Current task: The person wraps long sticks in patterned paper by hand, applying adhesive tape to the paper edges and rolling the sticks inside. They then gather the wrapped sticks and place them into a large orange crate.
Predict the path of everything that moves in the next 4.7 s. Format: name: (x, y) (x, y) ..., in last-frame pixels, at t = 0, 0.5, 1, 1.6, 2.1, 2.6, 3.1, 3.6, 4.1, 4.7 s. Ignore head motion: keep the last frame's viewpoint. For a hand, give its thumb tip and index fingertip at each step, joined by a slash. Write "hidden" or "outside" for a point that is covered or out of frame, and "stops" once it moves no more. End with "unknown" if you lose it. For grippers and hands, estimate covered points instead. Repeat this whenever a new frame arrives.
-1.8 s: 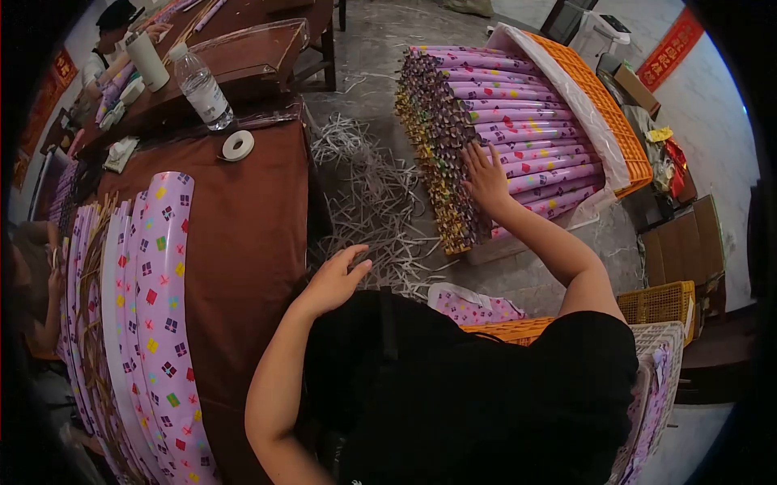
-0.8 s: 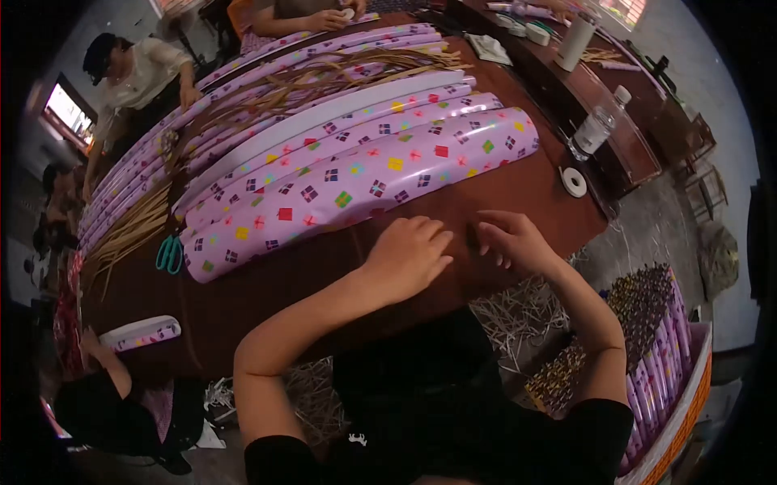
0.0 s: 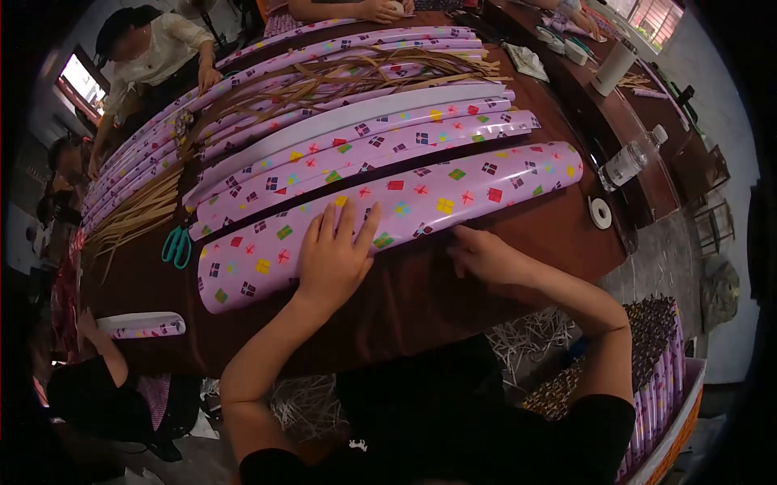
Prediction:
purple gift-print paper sheet: hidden (377, 217) (365, 229) (382, 215) (389, 202) (386, 273) (413, 299) (424, 298) (387, 311) (430, 301)
curled stack of purple gift-print paper: (395, 209) (379, 146) (370, 156) (379, 191) stops
left hand: (364, 254)/(377, 204) (341, 149)/(330, 131) (328, 176)/(335, 159) (342, 251)/(354, 198) (326, 234)/(343, 192) (338, 313)/(355, 268) (342, 306)/(354, 284) (377, 340)/(385, 315) (374, 345)/(363, 329) (372, 341)/(366, 314)
right hand: (449, 254)/(445, 242) (444, 227)/(435, 189) (446, 222)/(433, 192) (438, 197)/(429, 175) (439, 232)/(426, 216) (469, 270)/(465, 254) (472, 315)/(461, 294) (465, 320)/(461, 301) (470, 314)/(465, 290) (468, 320)/(456, 294)

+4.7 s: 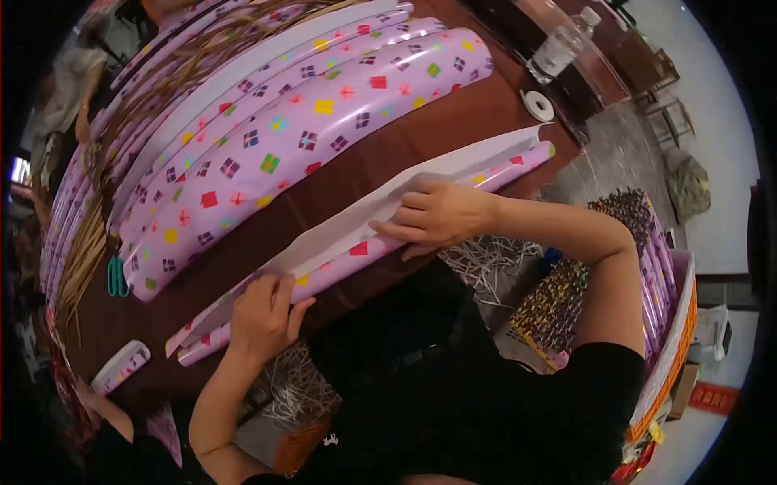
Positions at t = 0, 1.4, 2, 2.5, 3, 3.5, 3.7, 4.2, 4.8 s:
purple gift-print paper sheet: (354, 240) (350, 241) (383, 229) (406, 212) (365, 260) (326, 276) (274, 314) (217, 336) (230, 333)
white tape roll: (538, 105) (538, 105) (538, 105) (533, 97) (241, 308) (222, 318) (230, 317) (234, 328) (230, 302)
left hand: (308, 303)/(290, 275) (318, 288)/(296, 266) (327, 288)/(310, 261) (328, 294)/(311, 267) (317, 295)/(312, 265) (328, 303)/(305, 279) (245, 337)/(223, 330) (210, 350)/(196, 349) (195, 336)/(184, 332)
right hand: (406, 251)/(380, 225) (416, 229)/(399, 213) (435, 196)/(435, 171) (527, 103)/(539, 105) (234, 304)/(241, 305) (216, 310)/(235, 312) (229, 328)/(235, 315) (244, 348)/(230, 331) (246, 324)/(229, 320)

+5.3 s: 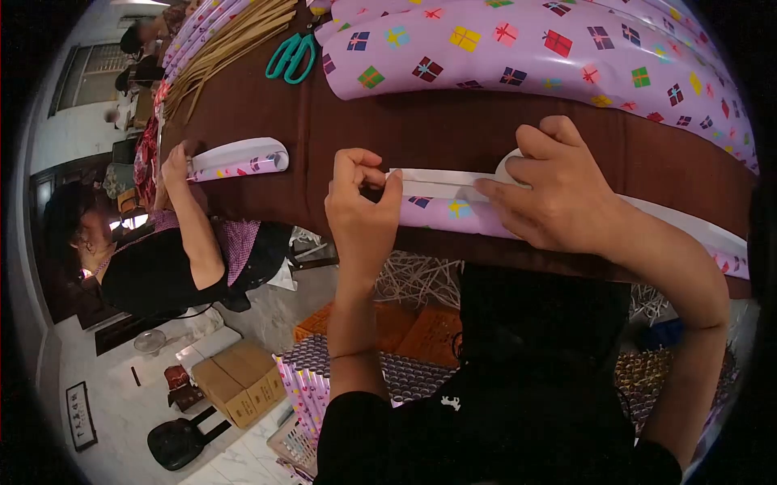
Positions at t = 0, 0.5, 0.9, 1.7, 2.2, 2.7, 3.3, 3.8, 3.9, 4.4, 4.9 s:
purple gift-print paper sheet: (471, 211) (482, 212) (486, 213) (625, 208) (576, 226) (608, 230) (614, 229) (596, 206) (597, 218) (669, 233) (676, 234)
white tape roll: (511, 169) (513, 164) (513, 164) (510, 170) (662, 210) (689, 223) (679, 219) (676, 217) (675, 218) hidden (742, 250)
left hand: (393, 173)/(375, 165) (393, 169)/(378, 163) (400, 172)/(383, 161) (472, 211)/(466, 186) (476, 215)/(469, 185) (469, 217)/(466, 183) (467, 216)/(464, 181) (644, 256)/(635, 222) (648, 261)/(642, 230) (652, 249)/(648, 208) (654, 248)/(645, 207)
right hand: (505, 210)/(493, 186) (505, 201)/(500, 185) (504, 206)/(503, 189) (503, 203)/(496, 188) (645, 209)/(656, 185) (670, 214)/(688, 196) (664, 208)/(677, 194) stops

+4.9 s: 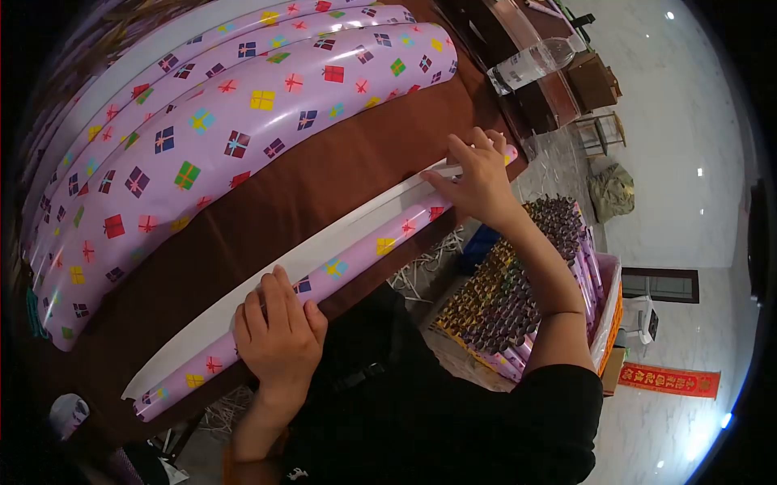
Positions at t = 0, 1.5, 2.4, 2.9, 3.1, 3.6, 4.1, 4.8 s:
purple gift-print paper sheet: (328, 257) (291, 286) (367, 223) (299, 270) (276, 286) (269, 269) (381, 220) (389, 213)
white tape roll: (452, 171) (386, 202) (483, 147) (474, 149) (473, 148) (478, 148) (492, 143) (493, 135)
left hand: (302, 299)/(272, 271) (373, 246)/(357, 225) (370, 245)/(353, 218) (377, 244)/(357, 223) (399, 228)/(372, 224) (444, 159)/(436, 145) (451, 158)/(449, 142) (463, 145)/(457, 138)
right hand: (430, 176)/(444, 149) (378, 201)/(392, 169) (463, 150)/(484, 130) (459, 153)/(478, 129) (458, 152)/(478, 126) (472, 155)/(480, 127) (480, 152)/(492, 129) (479, 152)/(479, 143)

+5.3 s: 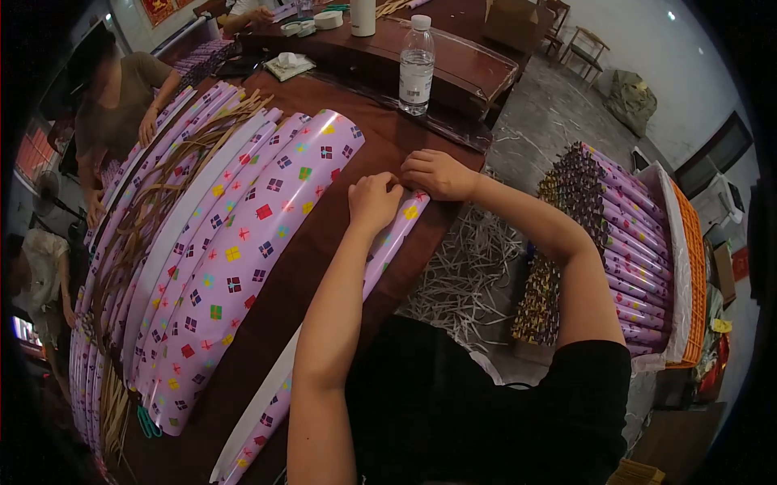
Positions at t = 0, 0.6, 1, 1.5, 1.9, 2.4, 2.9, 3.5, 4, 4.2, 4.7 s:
purple gift-print paper sheet: (368, 276) (370, 275) (373, 276) (372, 276) (373, 273) (373, 274) (371, 274) (371, 275) (370, 275) (370, 275) (296, 354)
right hand: (415, 190)/(408, 181) (421, 195)/(406, 180) (420, 194)/(407, 180) (420, 192)/(409, 181) (413, 186)/(403, 176) (414, 188)/(411, 183) (409, 182)/(397, 174) (408, 182)/(391, 167) (409, 181)/(396, 164) (408, 179)/(397, 163) (408, 176)/(403, 151)

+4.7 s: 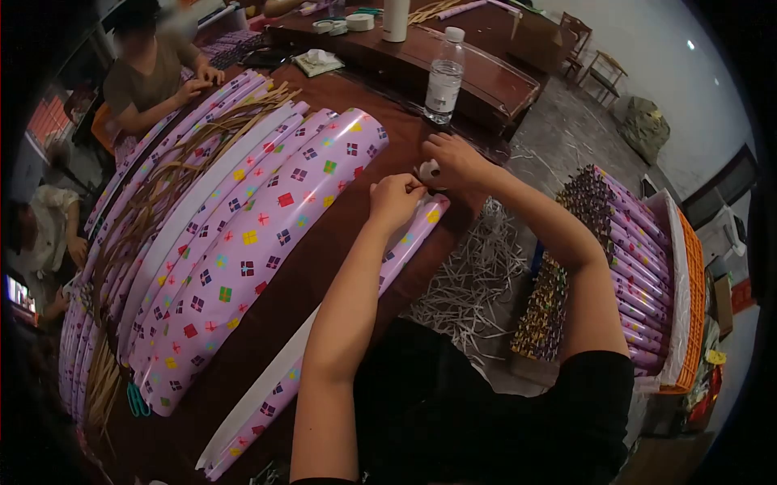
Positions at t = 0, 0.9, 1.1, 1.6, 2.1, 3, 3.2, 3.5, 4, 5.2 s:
purple gift-print paper sheet: (301, 346) (299, 363) (299, 359) (296, 347) (270, 377) (261, 398) (268, 388) (270, 389) (270, 397) (274, 390)
white tape roll: (433, 173) (435, 150) stops
left hand: (423, 190)/(417, 187) (400, 146)/(410, 165) (425, 135)/(430, 150) (293, 395)/(274, 378) (279, 402)/(256, 392) (214, 438)/(207, 437) (206, 442)/(190, 442) (206, 438)/(192, 433) (208, 441)/(189, 436) (208, 441)/(186, 439)
right hand: (429, 181)/(426, 156) (388, 292)/(370, 271) (389, 290)/(367, 269) (407, 249)/(398, 226) (344, 290)/(317, 254) (210, 436)/(202, 431) (212, 436)/(207, 433) (210, 440)/(207, 434) (211, 439)/(206, 432) (206, 438)/(202, 430)

